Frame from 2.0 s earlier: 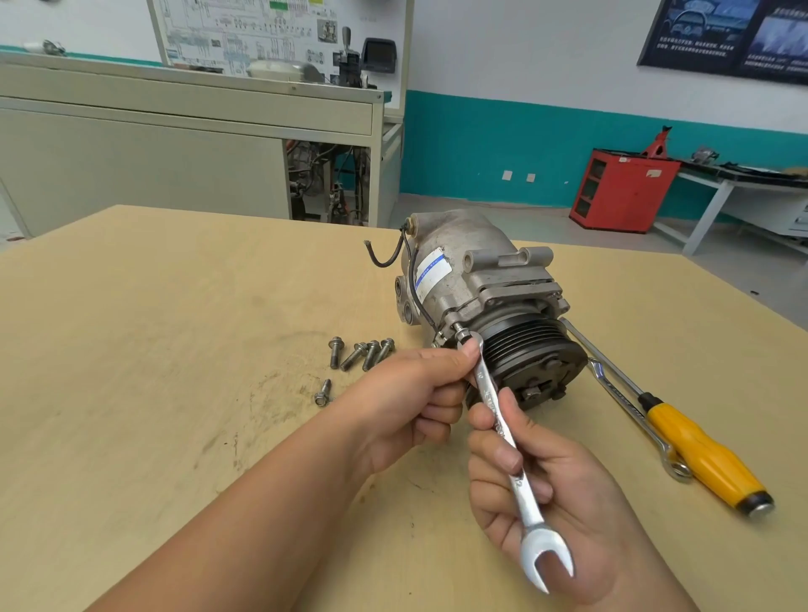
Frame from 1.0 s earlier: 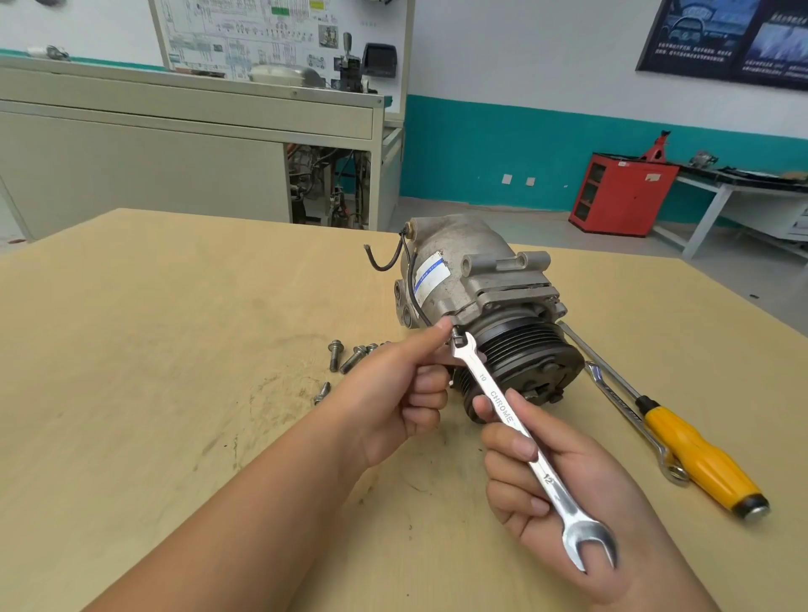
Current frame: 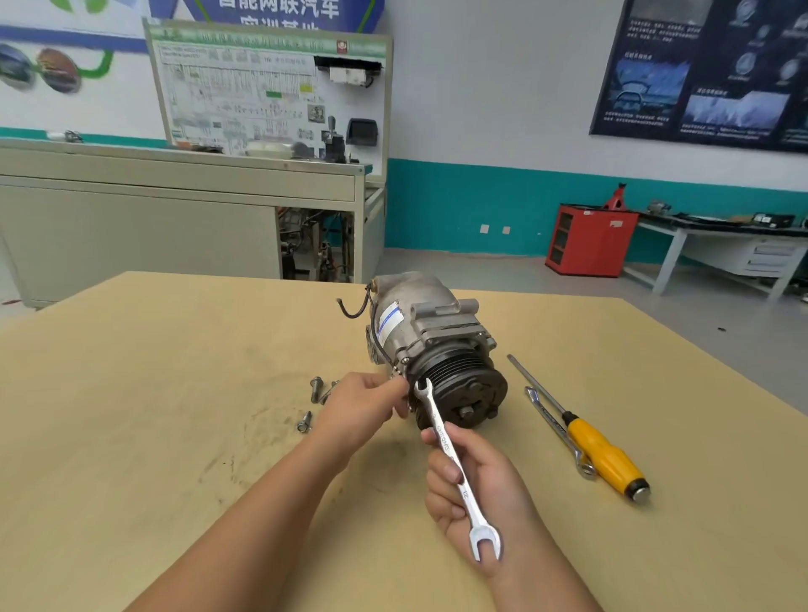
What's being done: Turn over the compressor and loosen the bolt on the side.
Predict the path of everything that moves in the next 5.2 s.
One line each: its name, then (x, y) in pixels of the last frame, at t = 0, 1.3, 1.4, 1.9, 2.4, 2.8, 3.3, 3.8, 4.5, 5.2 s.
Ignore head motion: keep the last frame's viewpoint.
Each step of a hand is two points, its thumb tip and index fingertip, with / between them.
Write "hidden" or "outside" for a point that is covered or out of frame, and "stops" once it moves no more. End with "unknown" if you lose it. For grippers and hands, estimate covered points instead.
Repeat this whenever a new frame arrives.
grey metal compressor with black pulley: (432, 346) (432, 346) (432, 346) (432, 346) (435, 345) (464, 348) (467, 351) (459, 349) stops
silver double open-end wrench: (453, 462) (450, 461) (452, 458) (541, 385) (508, 412) (525, 376) (536, 369) (519, 318) (539, 396) (524, 377)
steel flange bolt: (400, 372) (298, 423) stops
left hand: (409, 385)/(404, 416) (305, 415)/(285, 439) (310, 414)/(285, 438) (390, 345)/(363, 333) (456, 320)/(403, 293) (452, 297)/(428, 292) (450, 295)/(431, 294) (413, 314)/(391, 308) (398, 317)/(406, 334) (445, 285)/(447, 278)
right hand: (441, 424)/(421, 440) (435, 422)/(417, 440) (436, 419)/(417, 435) (519, 353)/(512, 363) (483, 328)/(467, 370) (504, 334)/(497, 360) (502, 326)/(513, 352) (478, 310)/(513, 338) (517, 338)/(507, 368) (504, 333)/(513, 366)

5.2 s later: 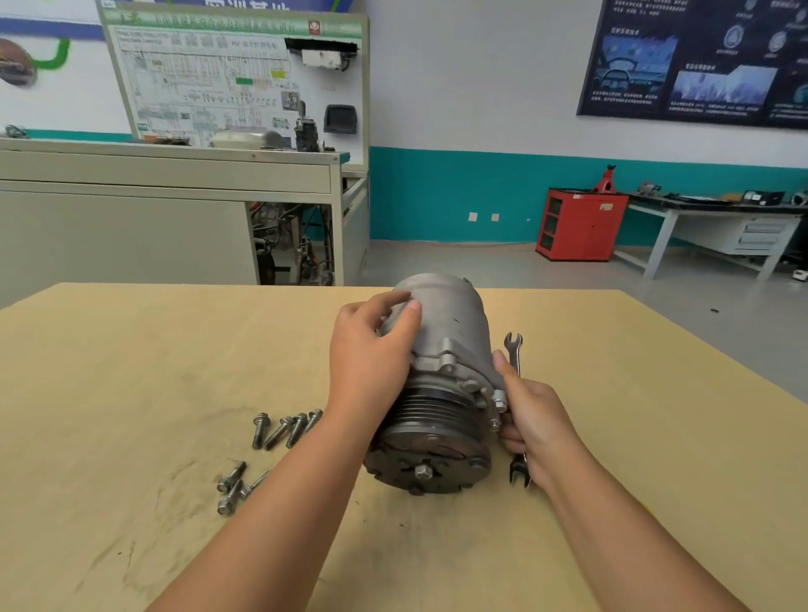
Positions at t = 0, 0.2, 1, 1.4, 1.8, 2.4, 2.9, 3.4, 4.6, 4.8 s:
grey metal compressor with black pulley: (433, 379) (423, 383) (418, 386) (430, 387) (429, 386) (424, 378) stops
silver double open-end wrench: (518, 406) (522, 385) (501, 387) (516, 398) (544, 368) (538, 419) (550, 436) (537, 445) (525, 442) (523, 445)
left hand: (413, 297)/(416, 287) (363, 317)/(386, 307) (342, 341)/(363, 343) (351, 329)/(373, 340) (347, 331)/(360, 329) (529, 388)/(530, 459) (583, 428)/(594, 500) (565, 456)/(572, 485) (564, 471)/(561, 491) (560, 475)/(572, 489)
right hand: (491, 351)/(504, 393) (486, 336)/(503, 378) (495, 364)/(480, 374) (508, 380)/(492, 377) (521, 344)/(512, 347) (503, 375)/(486, 388) (504, 400)/(520, 425) (500, 401)/(500, 408) (487, 383)/(501, 435) (485, 387)/(498, 442)

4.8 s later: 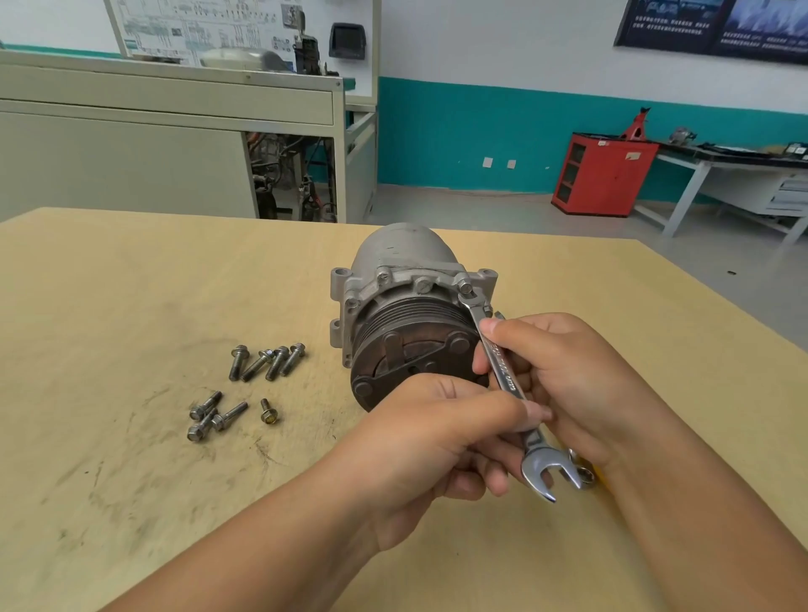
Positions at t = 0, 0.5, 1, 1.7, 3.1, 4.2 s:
silver double open-end wrench: (509, 384) (505, 384) (500, 383) (482, 373) stops
left hand: (546, 415)/(559, 432) (548, 424)/(536, 459) (539, 419)/(540, 459) (517, 378)/(501, 453) (490, 354)/(512, 416) (466, 350)/(503, 427)
right hand: (474, 322)/(482, 379) (473, 320)/(473, 378) (471, 317)/(470, 376) (468, 305)/(491, 379) (452, 339)/(492, 388) (455, 329)/(459, 387)

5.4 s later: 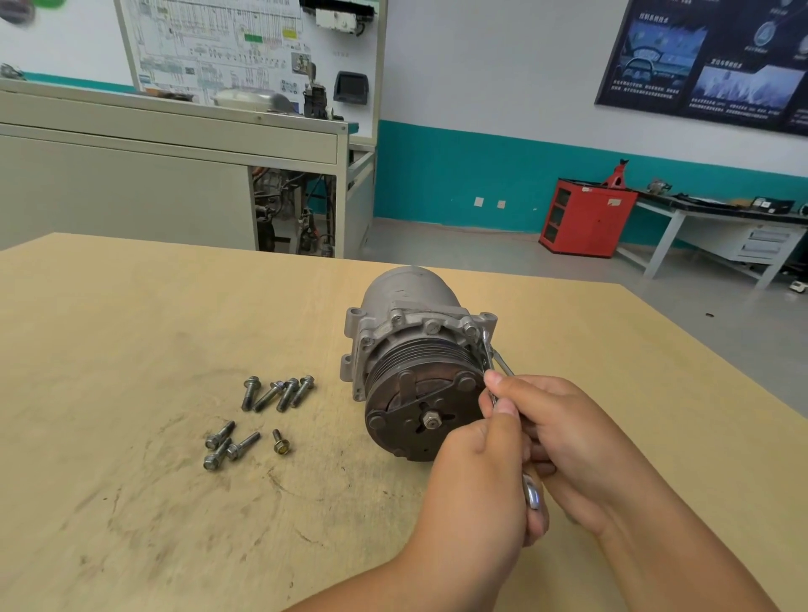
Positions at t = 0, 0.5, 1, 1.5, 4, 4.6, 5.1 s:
silver double open-end wrench: (505, 414) (502, 413) (497, 410) (493, 414) (478, 411) (483, 412) (500, 425)
left hand: (511, 400)/(558, 496) (512, 401)/(576, 493) (501, 394)/(538, 492) (524, 407)/(495, 491) (503, 418)/(483, 469) (504, 424)/(510, 471) (541, 445)/(505, 530)
right hand: (474, 373)/(497, 425) (472, 372)/(494, 425) (479, 372)/(462, 412) (475, 372)/(488, 418) (447, 388)/(442, 405) (464, 375)/(442, 391) (478, 391)/(473, 412)

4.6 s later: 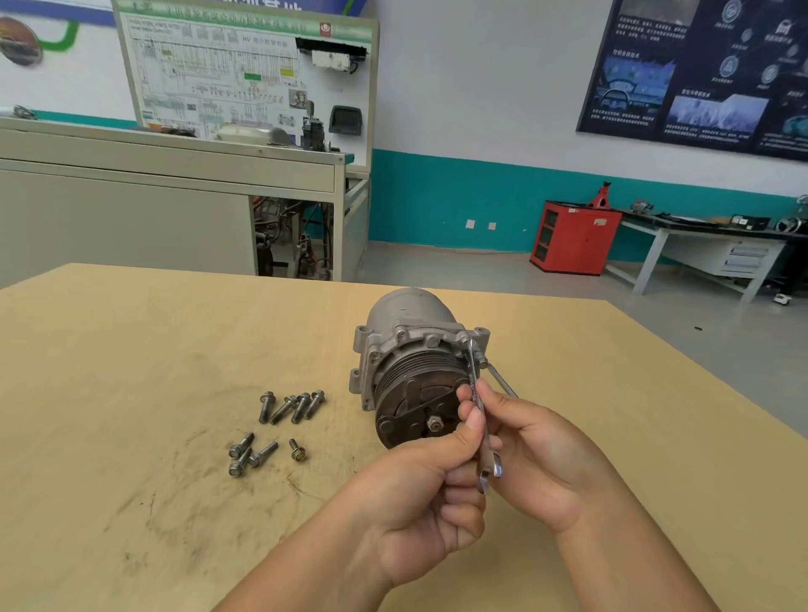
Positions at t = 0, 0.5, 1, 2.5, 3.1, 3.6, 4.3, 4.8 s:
silver double open-end wrench: (480, 410) (495, 421) (513, 406) (512, 417) (509, 388) (470, 398) (502, 421) (518, 390)
left hand: (497, 417)/(504, 456) (529, 435)/(501, 504) (541, 428)/(512, 448) (531, 430)/(507, 458) (532, 399)/(499, 400) (488, 395)/(499, 431) (522, 436)/(496, 484) (540, 402)/(517, 405)
right hand: (463, 381)/(444, 395) (475, 394)/(471, 412) (502, 383)/(479, 397) (481, 393)/(484, 415) (503, 378)/(474, 380) (460, 380)/(451, 393) (469, 397)/(481, 419) unknown

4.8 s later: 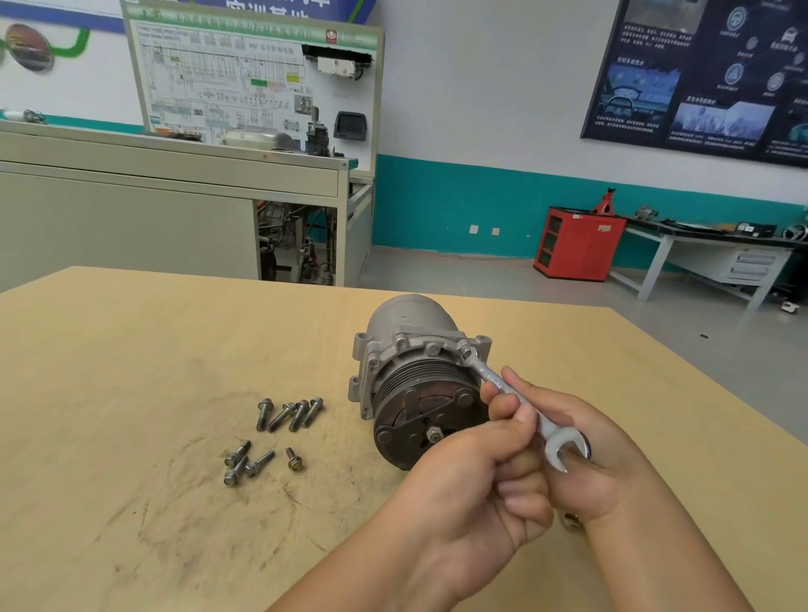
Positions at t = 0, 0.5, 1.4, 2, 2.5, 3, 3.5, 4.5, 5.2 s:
silver double open-end wrench: (519, 403) (493, 403) (496, 426) (494, 426) (488, 425) (488, 425) (479, 421) (495, 436) (528, 415)
left hand: (542, 415)/(518, 418) (510, 403)/(538, 424) (520, 431)/(555, 472) (515, 425)/(548, 473) (508, 427)/(543, 478) (511, 429)/(543, 477) (499, 423)/(522, 476) (521, 448)/(514, 464) (550, 423)/(511, 451)

